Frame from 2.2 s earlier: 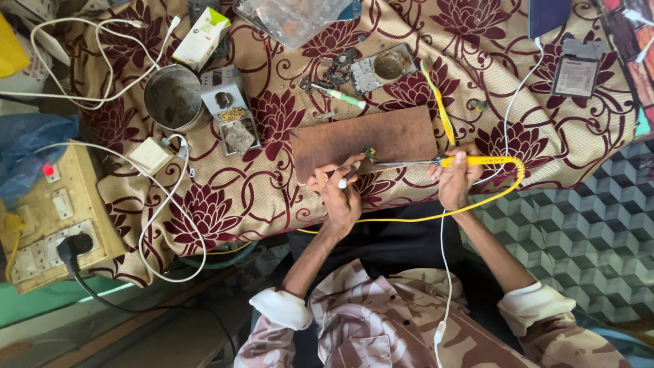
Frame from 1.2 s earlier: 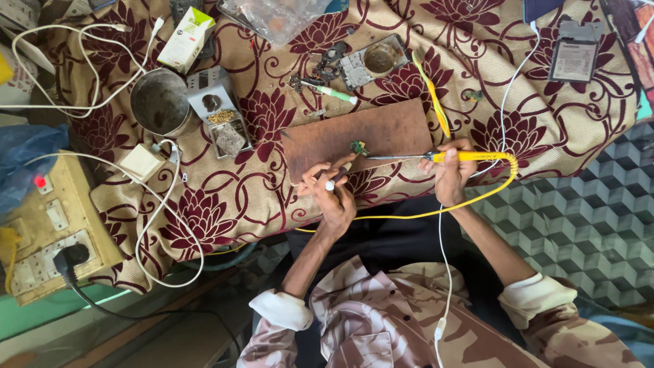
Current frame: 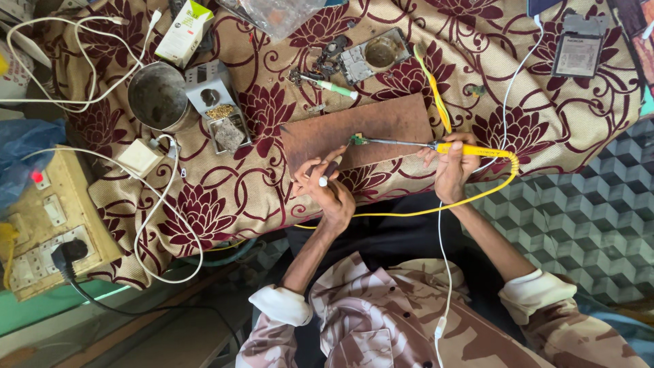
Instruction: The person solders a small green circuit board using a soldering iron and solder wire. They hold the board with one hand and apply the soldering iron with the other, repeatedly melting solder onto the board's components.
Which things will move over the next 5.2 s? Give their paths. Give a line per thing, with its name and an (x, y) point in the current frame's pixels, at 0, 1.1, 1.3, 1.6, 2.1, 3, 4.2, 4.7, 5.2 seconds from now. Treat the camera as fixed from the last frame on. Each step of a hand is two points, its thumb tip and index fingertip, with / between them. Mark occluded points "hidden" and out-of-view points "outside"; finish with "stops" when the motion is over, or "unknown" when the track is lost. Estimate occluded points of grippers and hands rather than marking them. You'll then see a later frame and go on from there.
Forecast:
yellow soldering iron: (443, 148) (443, 151) (442, 150) (442, 149) (440, 150) (443, 147) (437, 153) (434, 153) (418, 155)
small purple and white screwdriver: (332, 168) (337, 168) (338, 167) (333, 170) (328, 173) (339, 166) (343, 168) (346, 166) (350, 157)
left hand: (329, 179)/(324, 158) (336, 183)/(335, 157) (336, 174)/(334, 160) (332, 172)/(331, 164) (324, 172)/(321, 168) (337, 180)/(339, 160) (342, 175)/(346, 168) (345, 173)/(348, 163) (347, 169)/(351, 155)
right hand: (458, 144)/(448, 140) (454, 143)/(447, 142) (454, 142)/(445, 143) (455, 141)/(446, 142) (452, 143)/(443, 143) (458, 140)/(447, 139) (448, 144)/(440, 145) (441, 142)/(439, 148) (418, 148)/(423, 147)

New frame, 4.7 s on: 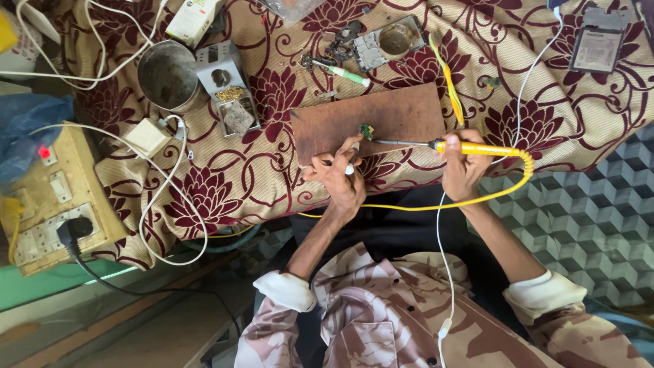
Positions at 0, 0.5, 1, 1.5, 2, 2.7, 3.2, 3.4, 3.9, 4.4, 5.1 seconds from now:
yellow soldering iron: (442, 146) (427, 147) (426, 164) (431, 148) (452, 135) (456, 140) (448, 143) (449, 142) (437, 133) (441, 142) (439, 136)
small purple and white screwdriver: (354, 156) (357, 148) (348, 141) (338, 149) (339, 125) (350, 119) (336, 130) (336, 130) (342, 129) (345, 132) (348, 135)
left hand: (352, 164)/(355, 154) (353, 160)/(358, 146) (346, 155)/(342, 138) (335, 153)/(334, 140) (335, 135)/(334, 120) (346, 122)/(344, 115) (329, 132)/(326, 125) (333, 132)/(335, 126) (337, 131)/(336, 125) (340, 134)/(339, 125) (343, 139)/(343, 134)
right hand: (451, 136)/(448, 142) (428, 140)/(432, 140) (427, 160)/(430, 155) (430, 152)/(437, 141) (450, 141)/(459, 129) (454, 147)/(463, 137) (454, 153)/(456, 139) (458, 145)/(454, 137) (444, 127)/(444, 127) (449, 135)/(448, 134) (445, 129)/(445, 131)

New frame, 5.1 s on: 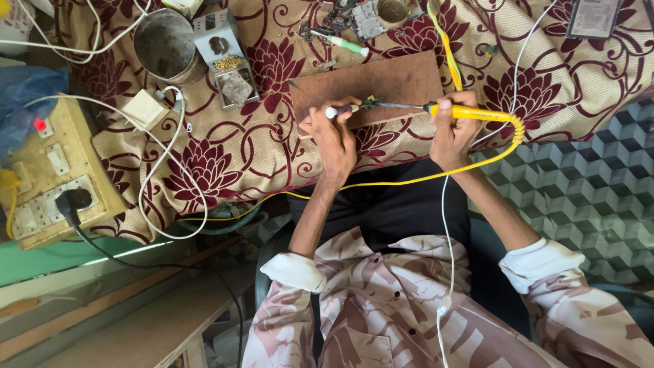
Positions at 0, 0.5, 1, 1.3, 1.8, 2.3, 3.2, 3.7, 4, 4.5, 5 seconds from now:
yellow soldering iron: (437, 109) (440, 108) (443, 108) (443, 107) (442, 103) (429, 88) (409, 77) (407, 80) (397, 78) stops
left hand: (342, 114)/(342, 108) (342, 119)/(343, 106) (345, 120)/(347, 109) (344, 124)/(346, 108) (346, 125)/(348, 109) (343, 123)/(345, 109) (327, 141)/(345, 117) (375, 122)/(369, 101) (365, 118)/(369, 102) (325, 131)/(338, 102) (324, 144)/(320, 149)
right hand: (443, 101)/(444, 105) (445, 99)/(444, 102) (451, 98)/(449, 102) (449, 97)/(450, 101) (449, 92)/(450, 96) (429, 76)/(433, 83) (393, 75)/(405, 85) (389, 72)/(407, 85) (381, 71)/(400, 83) (374, 71)/(388, 80) (375, 77)/(388, 83)

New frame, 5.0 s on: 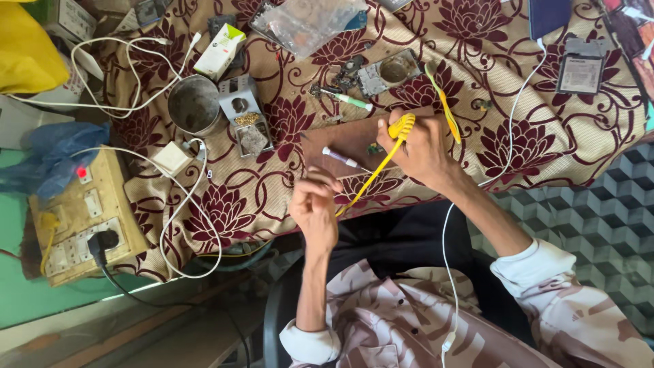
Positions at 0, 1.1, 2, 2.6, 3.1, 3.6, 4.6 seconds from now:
yellow soldering iron: (395, 130) (410, 122) (417, 136) (411, 137) (407, 139) (401, 140) (403, 136)
small purple and white screwdriver: (345, 159) hidden (329, 141) (324, 146) (359, 152) (356, 159) (356, 159)
clear plastic bag: (309, 20) (309, 20) (309, 20) (309, 20) (309, 20) (319, 11) (132, 85)
left hand: (331, 190)/(327, 194) (343, 179)/(349, 169) (329, 146)/(336, 137) (324, 149)/(322, 136) (344, 148)/(341, 138) (263, 49)/(267, 55) (336, 163)/(325, 145)
right hand: (379, 128)/(391, 132) (395, 118)/(408, 129) (403, 132)/(417, 143) (398, 132)/(412, 143) (395, 134)/(411, 144) (386, 136)/(400, 149) (387, 132)/(403, 142)

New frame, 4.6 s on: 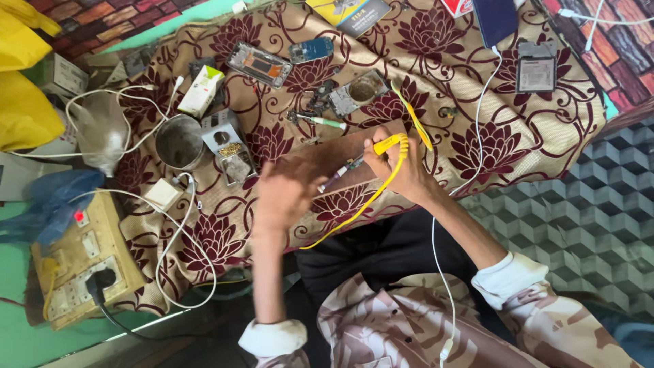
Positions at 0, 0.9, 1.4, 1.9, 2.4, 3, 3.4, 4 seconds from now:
yellow soldering iron: (379, 148) (393, 149) (398, 159) (429, 154) (424, 175) stops
small purple and white screwdriver: (338, 174) (311, 163) (322, 162) (325, 164) (327, 166) (328, 167) (322, 165) (322, 161)
left hand: (321, 180)/(310, 165) (300, 159)/(308, 160) (314, 164)/(318, 159) (320, 166)/(322, 160) (322, 171)/(325, 162) (323, 168)/(326, 163) (317, 166)/(319, 161) (315, 159)/(321, 157)
right hand: (363, 146)/(380, 154) (381, 146)/(394, 155) (386, 154)/(397, 162) (439, 148)/(429, 148) (431, 172)/(427, 167) (428, 177)/(426, 167) (428, 171)/(427, 169) (426, 171)/(424, 171)

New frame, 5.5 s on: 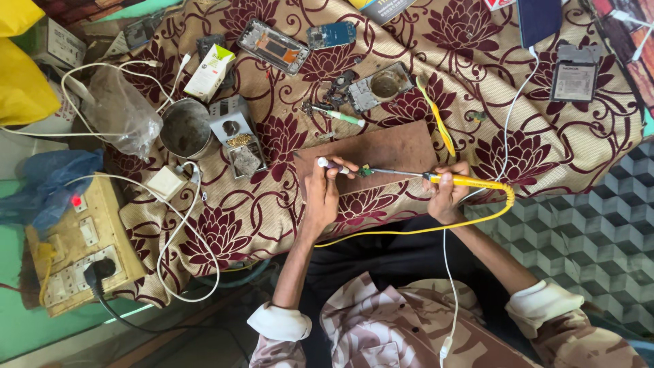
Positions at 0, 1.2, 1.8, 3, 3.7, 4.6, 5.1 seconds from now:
yellow soldering iron: (435, 178) (436, 179) (439, 177) (429, 174) (444, 106) (440, 80) (429, 73)
small purple and white screwdriver: (337, 167) (338, 166) (341, 166) (343, 165) (346, 161) (352, 158) (351, 159)
right hand: (444, 175)/(442, 174) (445, 175)/(444, 172) (452, 174)/(449, 170) (431, 165)/(436, 167) (444, 102)/(450, 104) (442, 70)/(447, 78) (430, 64)/(436, 74)

